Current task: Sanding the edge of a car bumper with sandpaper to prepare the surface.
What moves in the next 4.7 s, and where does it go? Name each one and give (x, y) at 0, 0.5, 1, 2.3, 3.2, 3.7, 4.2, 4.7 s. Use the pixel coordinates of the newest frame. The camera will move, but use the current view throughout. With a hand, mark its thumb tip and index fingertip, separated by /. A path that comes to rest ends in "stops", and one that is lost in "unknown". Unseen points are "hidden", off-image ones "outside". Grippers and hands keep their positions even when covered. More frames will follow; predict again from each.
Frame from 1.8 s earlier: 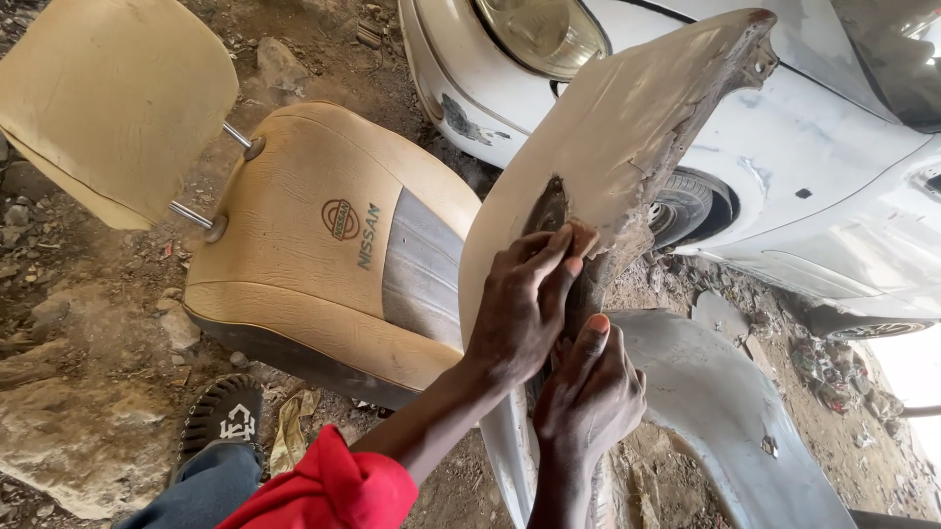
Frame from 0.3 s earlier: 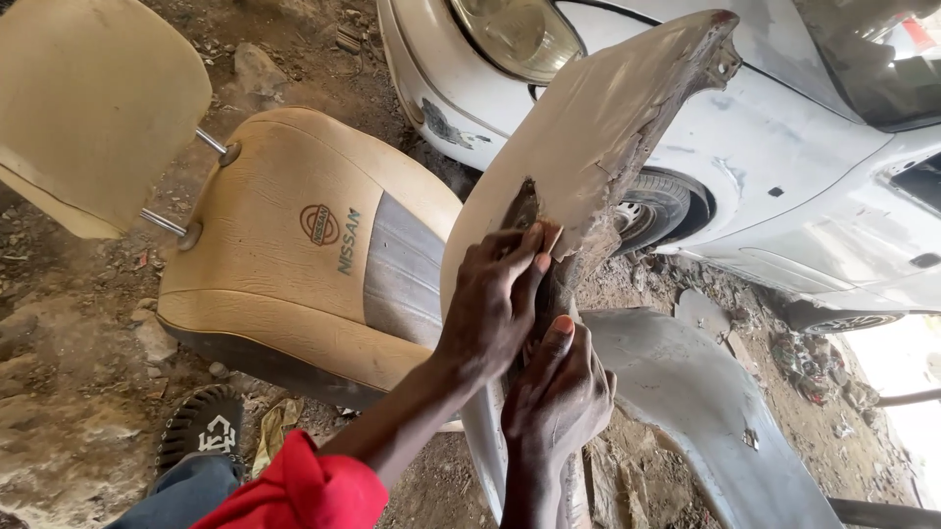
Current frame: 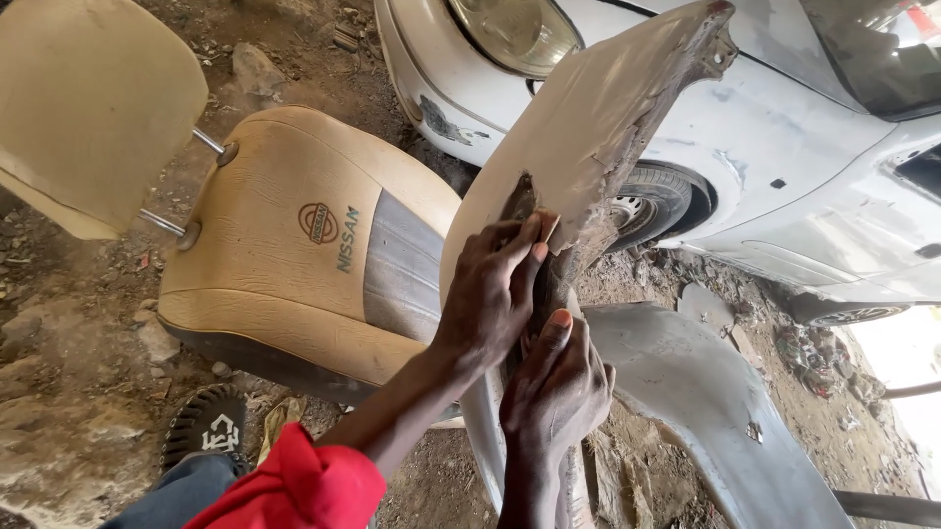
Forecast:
small reddish sandpaper piece: (547, 225) (542, 248) (542, 228) (494, 215) (552, 260) (547, 271) (556, 247) (558, 278)
worn white car bumper with dark strip: (532, 316) (532, 310) (531, 308) (524, 304) (515, 318) (512, 324) (522, 317) (534, 315)
left hand: (545, 245)/(541, 215) (542, 269)/(539, 236) (534, 248)/(541, 214) (488, 233)/(490, 233) (533, 295)/(550, 235) (517, 308)/(548, 245) (562, 271)/(567, 224) (558, 318)/(570, 257)
right hand: (565, 322)/(545, 337) (564, 322)/(544, 334) (561, 318)/(542, 330) (559, 321)/(539, 338) (539, 319)/(537, 329) (546, 322)/(533, 333) (562, 326)/(533, 337) (580, 336)/(539, 355)

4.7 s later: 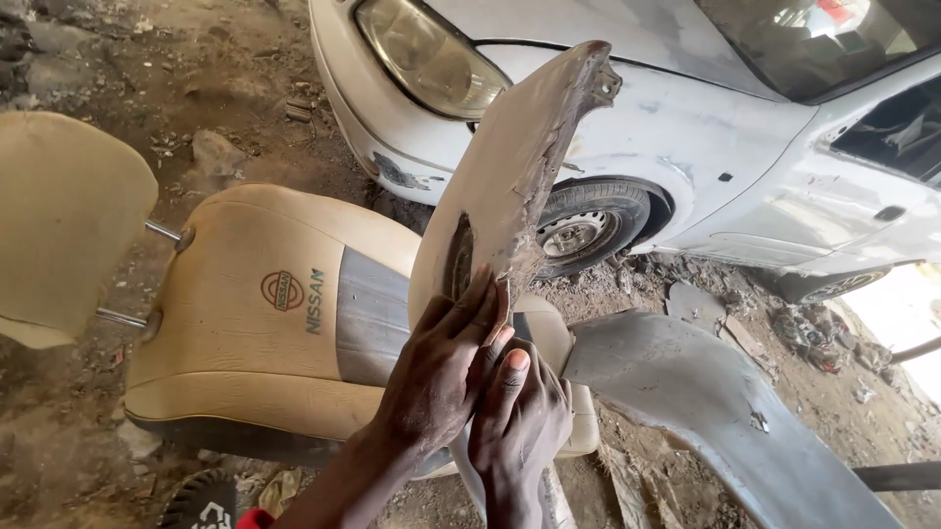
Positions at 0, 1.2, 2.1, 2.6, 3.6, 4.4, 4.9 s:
small reddish sandpaper piece: (498, 306) (466, 292) (419, 430) (476, 401) (470, 418) (470, 409) (469, 393)
worn white car bumper with dark strip: (478, 345) (506, 366) (506, 366) (516, 428) (518, 417) stops
left hand: (505, 343)/(506, 284) (464, 313)/(474, 278) (423, 427)/(417, 384) (431, 442)/(479, 382) (478, 418)/(465, 421) (477, 408)/(466, 415) (478, 391)/(467, 391)
right hand: (521, 359)/(494, 383) (593, 359)/(580, 350) (419, 514)/(414, 486) (556, 507)/(571, 488) (575, 493)/(558, 489) (551, 477)/(556, 493) (555, 475)/(558, 494)

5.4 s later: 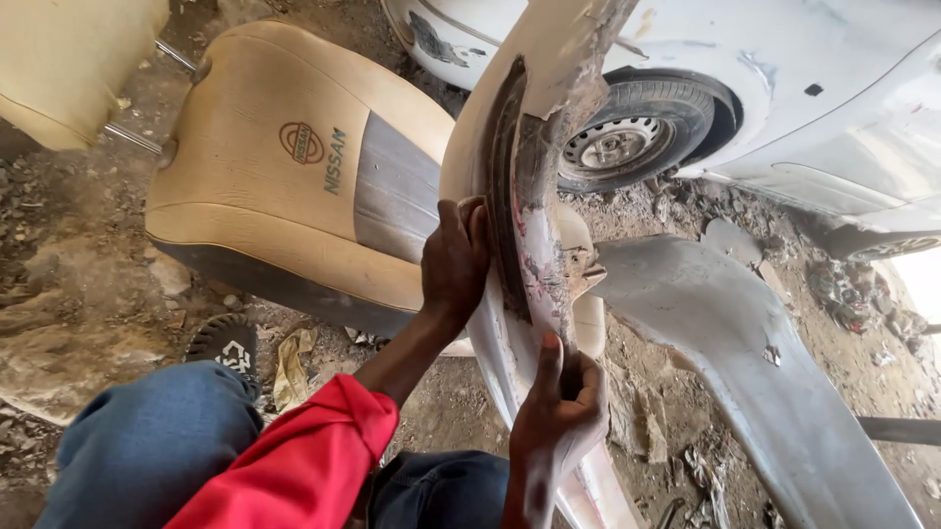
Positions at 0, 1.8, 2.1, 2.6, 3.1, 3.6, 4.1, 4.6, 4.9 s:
small reddish sandpaper piece: (473, 212) (479, 233) (485, 281) (475, 224) (474, 202) (476, 158) (463, 143) (437, 261) (480, 303)
left hand: (480, 208)/(471, 211) (484, 230)/(480, 229) (493, 279)/(483, 280) (483, 230)/(470, 239) (483, 221)/(471, 229) (483, 182)/(471, 188) (463, 150)/(458, 158) (452, 267)/(450, 266) (490, 296)/(486, 292)

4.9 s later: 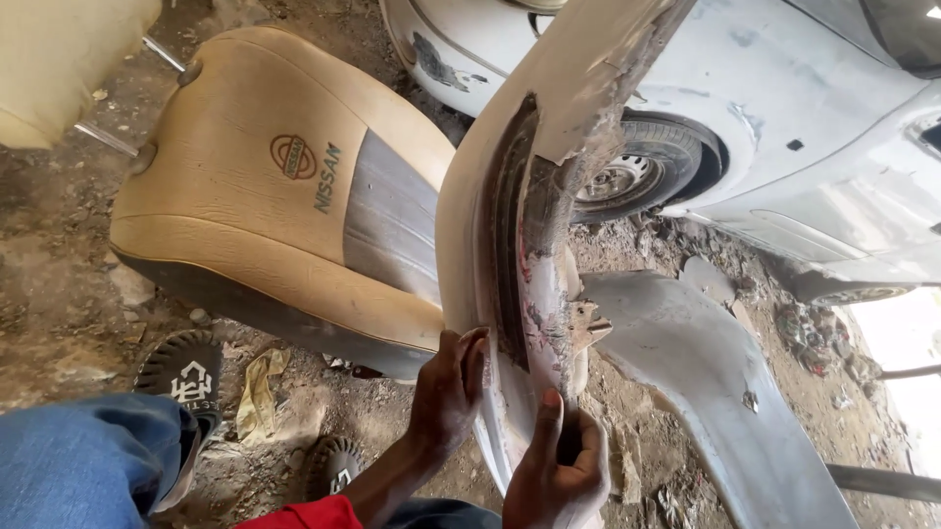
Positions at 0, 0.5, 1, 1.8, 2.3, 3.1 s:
small reddish sandpaper piece: (475, 345) (486, 353) (482, 338) (485, 207) (479, 200) (477, 235)
left hand: (487, 340)/(482, 334) (494, 338)/(485, 334) (493, 324)/(486, 317) (485, 217)/(466, 226) (483, 206)/(471, 208) (486, 235)/(478, 232)

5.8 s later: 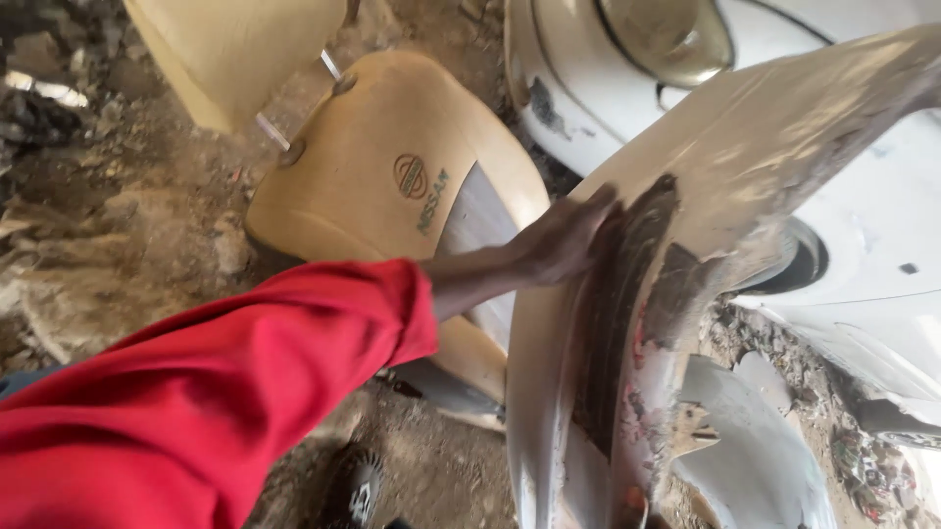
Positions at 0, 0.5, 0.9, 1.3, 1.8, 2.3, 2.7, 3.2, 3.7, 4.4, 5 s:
small reddish sandpaper piece: (612, 215) (597, 224) (602, 238) (622, 228) (600, 263) (599, 253) (577, 312) (570, 325) (619, 210) (598, 246) (566, 318)
left hand: (598, 244)/(597, 238) (588, 242)/(589, 236) (615, 252)/(601, 252) (605, 209)/(615, 268) (607, 271)/(591, 261) (608, 254)/(600, 237) (591, 308)/(574, 311) (581, 336)/(573, 331) (610, 244)/(610, 225) (604, 262)/(604, 244) (581, 289)/(565, 294)

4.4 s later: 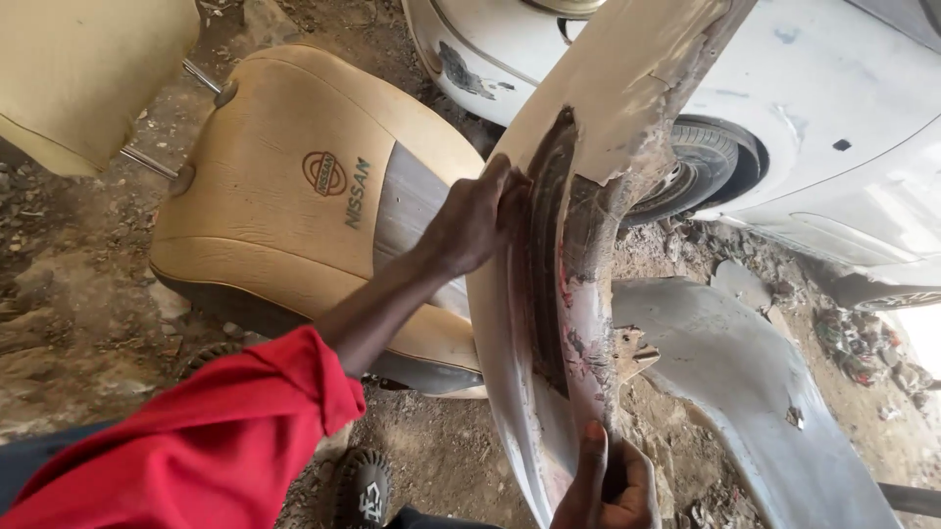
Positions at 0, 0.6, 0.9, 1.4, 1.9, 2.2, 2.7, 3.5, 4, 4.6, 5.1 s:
small reddish sandpaper piece: (516, 188) (499, 269) (498, 302) (507, 320) (513, 344) (510, 319) (509, 313) (497, 252) (507, 235) (503, 223) (514, 159)
left hand: (526, 203)/(521, 185) (507, 236)/(493, 245) (507, 324)/(498, 328) (518, 337)/(512, 337) (521, 360)/(509, 365) (511, 297)/(504, 300) (509, 282)/(500, 280) (501, 271)/(487, 283) (509, 244)/(498, 245) (511, 239)/(500, 241) (514, 174)/(510, 189)

